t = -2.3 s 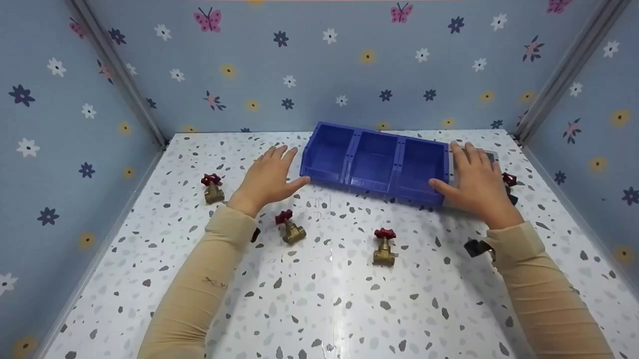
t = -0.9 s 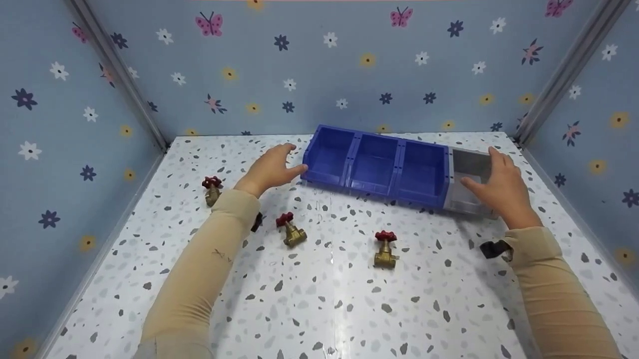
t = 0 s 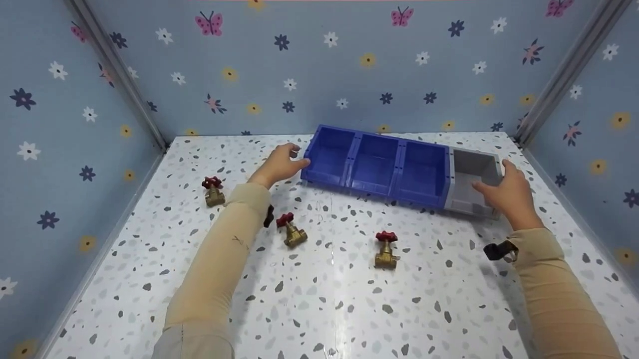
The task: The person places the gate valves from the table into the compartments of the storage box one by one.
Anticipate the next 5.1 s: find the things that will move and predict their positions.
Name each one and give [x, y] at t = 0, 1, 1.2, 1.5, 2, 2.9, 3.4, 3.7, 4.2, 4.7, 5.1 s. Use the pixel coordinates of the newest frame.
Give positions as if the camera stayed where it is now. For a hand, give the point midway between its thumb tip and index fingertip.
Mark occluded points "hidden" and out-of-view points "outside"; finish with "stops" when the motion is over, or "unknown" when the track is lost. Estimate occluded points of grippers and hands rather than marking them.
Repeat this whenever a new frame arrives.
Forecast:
blue and gray four-compartment storage box: [398, 170] [399, 169] [398, 170] [396, 171] [391, 172] [378, 173] [372, 173] [367, 173] [362, 174] [356, 175] [353, 177]
left hand: [297, 151] [303, 156] [302, 156] [300, 158] [293, 161] [278, 167] [271, 167] [266, 167] [260, 170] [255, 172] [251, 171]
right hand: [482, 166] [488, 181] [491, 181] [493, 181] [486, 179] [469, 174] [460, 171] [455, 168] [448, 167] [442, 168] [439, 169]

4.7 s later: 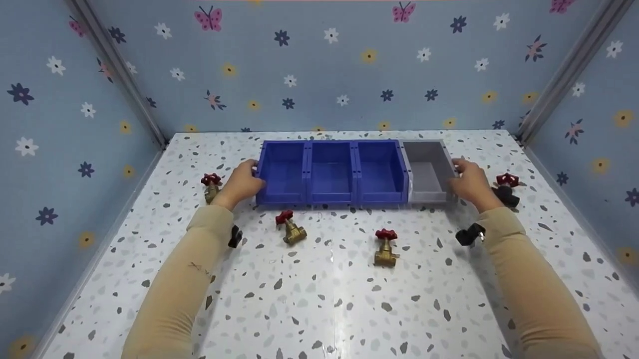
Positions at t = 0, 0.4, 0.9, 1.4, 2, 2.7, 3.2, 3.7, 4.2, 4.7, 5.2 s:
right hand: [443, 165] [439, 166] [441, 167] [440, 160] [456, 152] [473, 156] [481, 164] [491, 171] [495, 181] [494, 186] [490, 188]

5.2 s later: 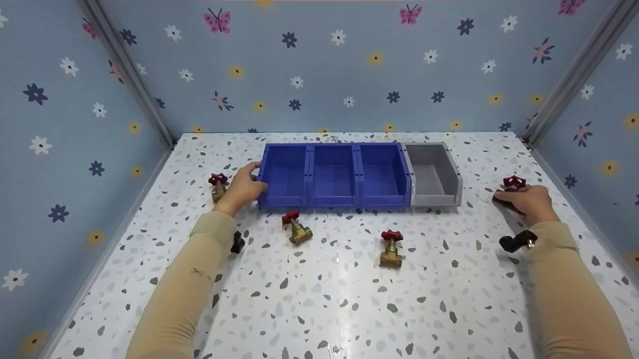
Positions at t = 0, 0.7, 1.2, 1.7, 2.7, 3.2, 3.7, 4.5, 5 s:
black gate valve with red handwheel: [510, 193] [511, 192] [509, 190] [508, 187] [503, 183] [501, 178] [499, 172] [492, 163] [489, 159]
right hand: [496, 190] [500, 189] [499, 188] [493, 188] [492, 182] [491, 176] [489, 169] [481, 160] [478, 155]

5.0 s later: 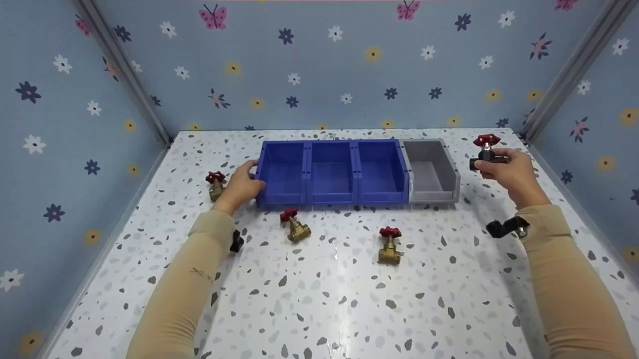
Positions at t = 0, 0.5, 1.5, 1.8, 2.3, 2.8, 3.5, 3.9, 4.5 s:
black gate valve with red handwheel: [486, 155] [480, 150] [463, 143] [458, 141] [449, 141] [441, 145] [431, 151] [428, 155] [424, 160]
right hand: [475, 151] [468, 148] [452, 141] [447, 139] [438, 139] [431, 142] [421, 149] [418, 153] [416, 156]

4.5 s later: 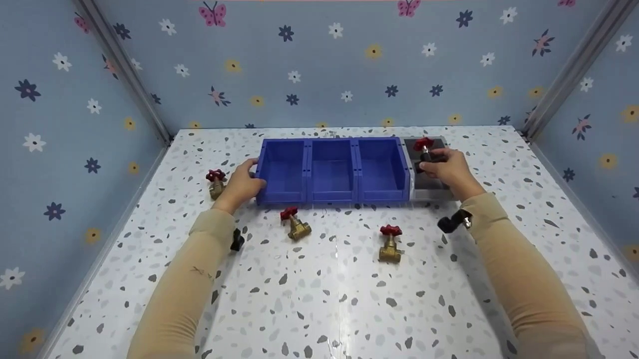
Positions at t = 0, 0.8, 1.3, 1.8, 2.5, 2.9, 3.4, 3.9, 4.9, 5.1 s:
black gate valve with red handwheel: [425, 158] [421, 162] [420, 164] [419, 164] [419, 167] [419, 168] stops
right hand: [417, 154] [412, 160] [411, 163] [410, 164] [410, 166] [409, 166] [411, 167] [415, 166] [419, 153] [419, 151]

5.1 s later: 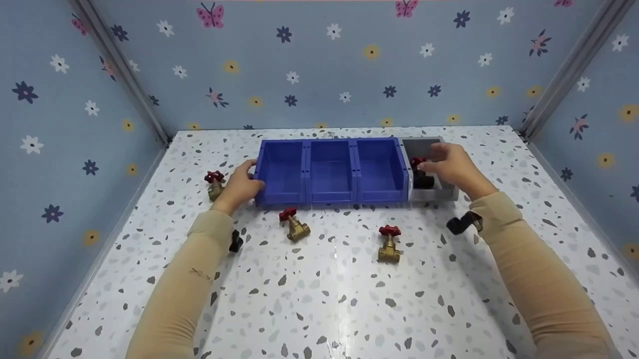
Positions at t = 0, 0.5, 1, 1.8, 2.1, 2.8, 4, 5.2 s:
right hand: [418, 151] [419, 148] [416, 149] [402, 175] [399, 184] [392, 204] [384, 228] [385, 223]

